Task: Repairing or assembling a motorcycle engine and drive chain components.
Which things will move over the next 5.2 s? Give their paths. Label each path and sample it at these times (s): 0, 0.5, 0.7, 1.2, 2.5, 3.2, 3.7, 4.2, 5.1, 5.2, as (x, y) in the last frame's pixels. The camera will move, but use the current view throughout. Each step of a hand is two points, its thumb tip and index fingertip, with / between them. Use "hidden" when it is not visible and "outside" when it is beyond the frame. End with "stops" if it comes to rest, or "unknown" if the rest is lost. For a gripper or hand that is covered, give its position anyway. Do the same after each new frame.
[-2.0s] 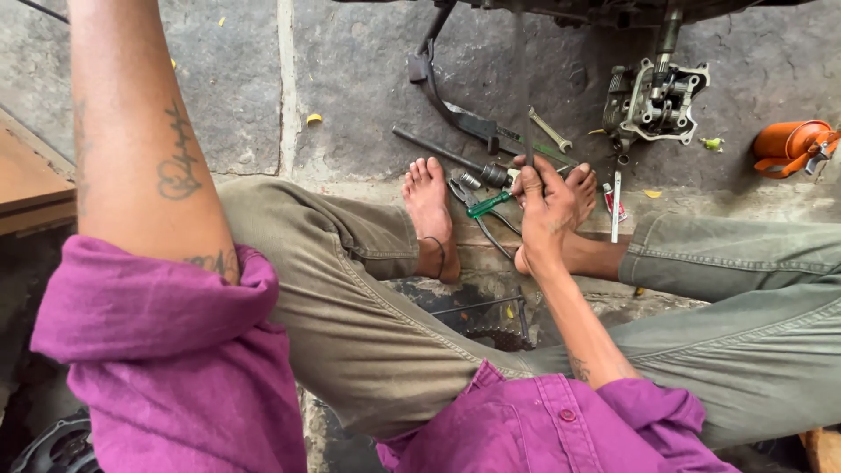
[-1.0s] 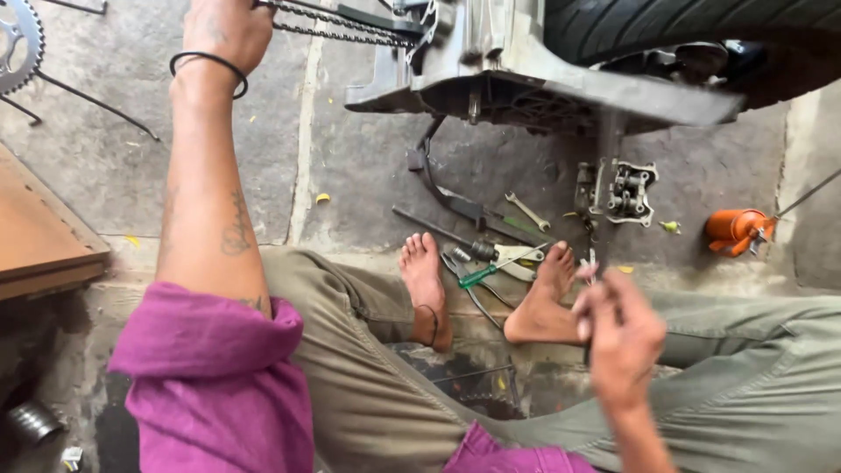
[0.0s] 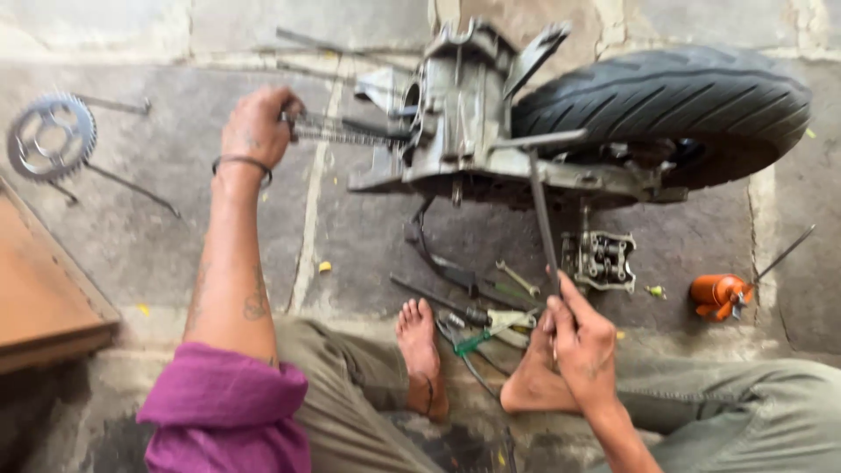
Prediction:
T-handle socket wrench: (545, 230) (540, 229) (540, 228) (548, 233) (555, 233) (776, 133) hidden hidden (594, 138) (576, 140)
metal timing chain: (344, 134) (342, 132) (344, 136) (345, 138) (346, 140) (358, 152) (359, 153) (359, 152) (346, 146) (348, 148)
left hand: (292, 110)/(296, 108) (294, 106)/(298, 105) (299, 109)/(300, 106) (289, 116)/(298, 111) (296, 115)/(297, 110) (317, 124)/(307, 124) (327, 131)/(316, 124) (313, 130)/(318, 125) (315, 126)/(302, 118) (320, 127)/(306, 120)
right hand: (553, 302)/(556, 270) (548, 299)/(551, 268) (548, 298)/(551, 265) (551, 299)/(549, 266) (561, 297)/(563, 265) (727, 174)/(724, 181) unknown

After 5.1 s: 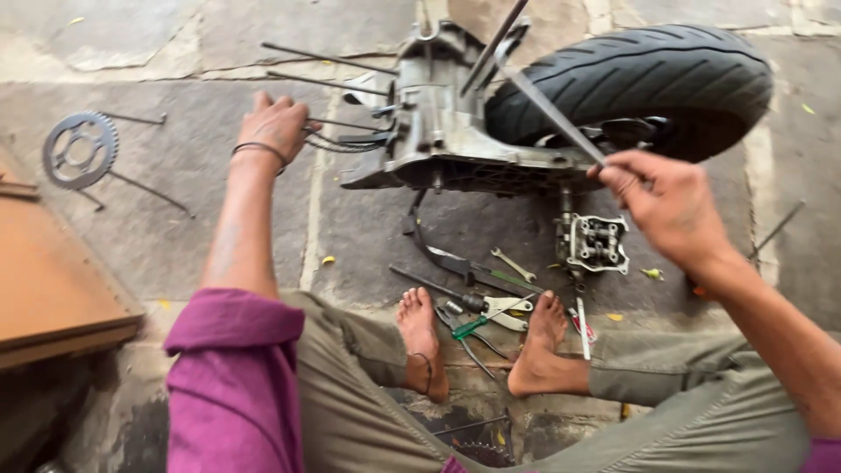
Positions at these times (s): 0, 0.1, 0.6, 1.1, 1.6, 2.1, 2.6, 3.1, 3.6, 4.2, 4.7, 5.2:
T-handle socket wrench: (552, 112) (538, 116) (522, 175) (618, 167) (500, 216) (525, 273) (536, 303) (537, 303) (524, 306) (494, 275) (489, 244) (491, 276)
metal timing chain: (344, 145) (346, 146) (359, 135) (371, 164) (358, 160) (361, 158) (376, 140) (343, 135) (329, 141) (342, 141) (336, 138) (339, 150)
left hand: (314, 127)/(304, 122) (319, 128)/(307, 123) (311, 109)/(338, 105) (351, 171)/(353, 162) (342, 180)/(342, 165) (350, 176)/(348, 152) (389, 154)/(380, 131) (305, 140)/(291, 123) (297, 107)/(292, 101) (321, 144)/(292, 142) (313, 129)/(292, 128) (304, 154)/(301, 146)
right hand: (612, 165)/(600, 165) (594, 179)/(583, 172) (552, 223)/(542, 213) (601, 216)/(585, 206) (536, 257)/(524, 243) (553, 277)/(531, 258) (547, 309)/(530, 293) (547, 311)/(535, 300) (547, 313)/(527, 299) (508, 286)/(506, 270) (504, 253)/(501, 241) (502, 289)/(500, 279)

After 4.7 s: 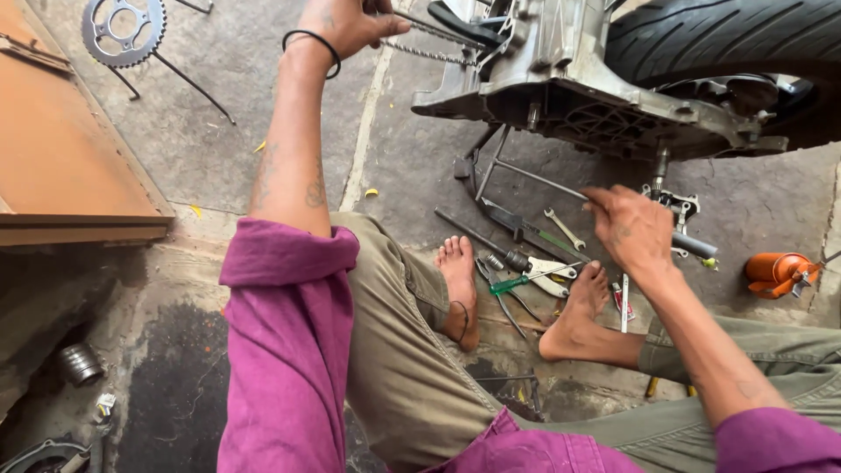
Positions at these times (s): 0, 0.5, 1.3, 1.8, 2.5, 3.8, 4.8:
T-handle socket wrench: (572, 193) (537, 236) (520, 232) (528, 232) (513, 252) (542, 218) (503, 270)
metal timing chain: (431, 43) (427, 60) (458, 79) stops
left hand: (409, 27)/(384, 22) (389, 58)/(385, 48) (488, 185)/(466, 164) (483, 143)/(478, 145) (497, 151)/(497, 141) (485, 294)/(482, 293) (486, 229)/(476, 221)
right hand: (588, 205)/(584, 193) (547, 251)/(546, 242) (510, 224)/(504, 219) (517, 276)/(535, 244) (493, 280)/(486, 265) (556, 244)/(551, 228) (571, 254)/(572, 255)

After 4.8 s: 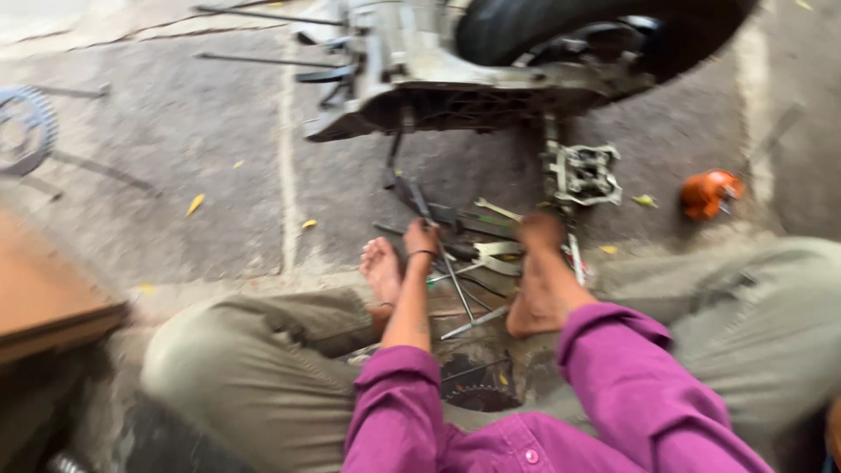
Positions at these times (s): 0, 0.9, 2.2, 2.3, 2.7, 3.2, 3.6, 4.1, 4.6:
T-handle socket wrench: (447, 263) (465, 283) stops
long steel ring spanner: (576, 256) (512, 231) (436, 133) (434, 131) (432, 146) (448, 130) (431, 115) (408, 147) (423, 135)
left hand: (433, 225)/(423, 220) (411, 170)/(412, 170) (390, 143)/(388, 138) (392, 144)/(389, 139) (390, 137)/(387, 132) (390, 140)/(385, 133) (390, 143)/(390, 137) (393, 139)/(388, 136) (393, 140)/(395, 137)
right hand: (518, 227)/(520, 227) (538, 241)/(540, 235) (435, 146)/(442, 144) (435, 147)/(443, 142) (432, 155)/(431, 149) (436, 144)/(440, 140) (435, 139)/(440, 137) (432, 151)/(437, 149) (495, 128)/(498, 119)

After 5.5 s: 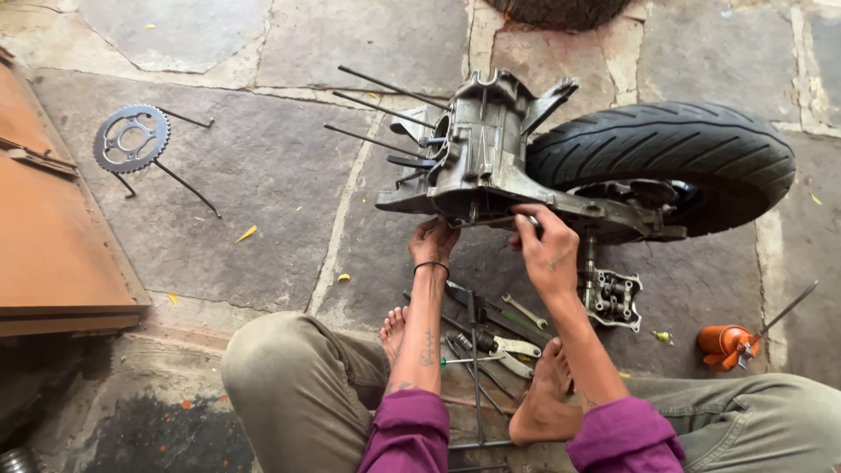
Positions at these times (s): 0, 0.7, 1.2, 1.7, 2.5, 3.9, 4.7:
right hand: (522, 217)/(518, 210) (544, 230)/(548, 231) (507, 215)/(510, 205) (506, 214)/(522, 200) (477, 183)/(492, 140) (493, 132)/(481, 123) (485, 231)/(499, 164)

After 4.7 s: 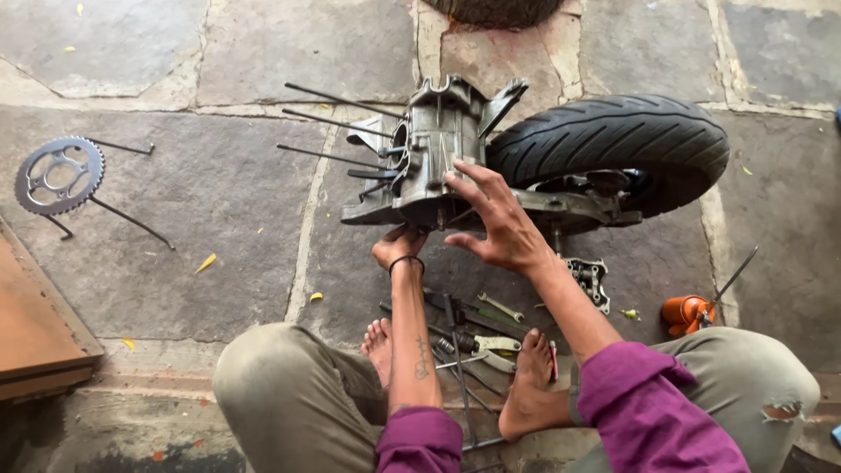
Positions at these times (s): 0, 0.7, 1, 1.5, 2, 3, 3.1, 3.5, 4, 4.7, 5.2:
long steel ring spanner: (453, 218) hidden hidden hidden (469, 230) (457, 227) (458, 226) (453, 224) (456, 225) (455, 226) (467, 229)
right hand: (445, 236)/(452, 169) (460, 197)/(469, 158) (461, 193)/(469, 160) (471, 182)/(461, 166) (493, 183)/(486, 157) (461, 169)/(458, 144) (459, 166)/(461, 137) (461, 162)/(460, 137) (464, 173)/(456, 149) (472, 161)/(466, 128) (499, 159)/(492, 138)

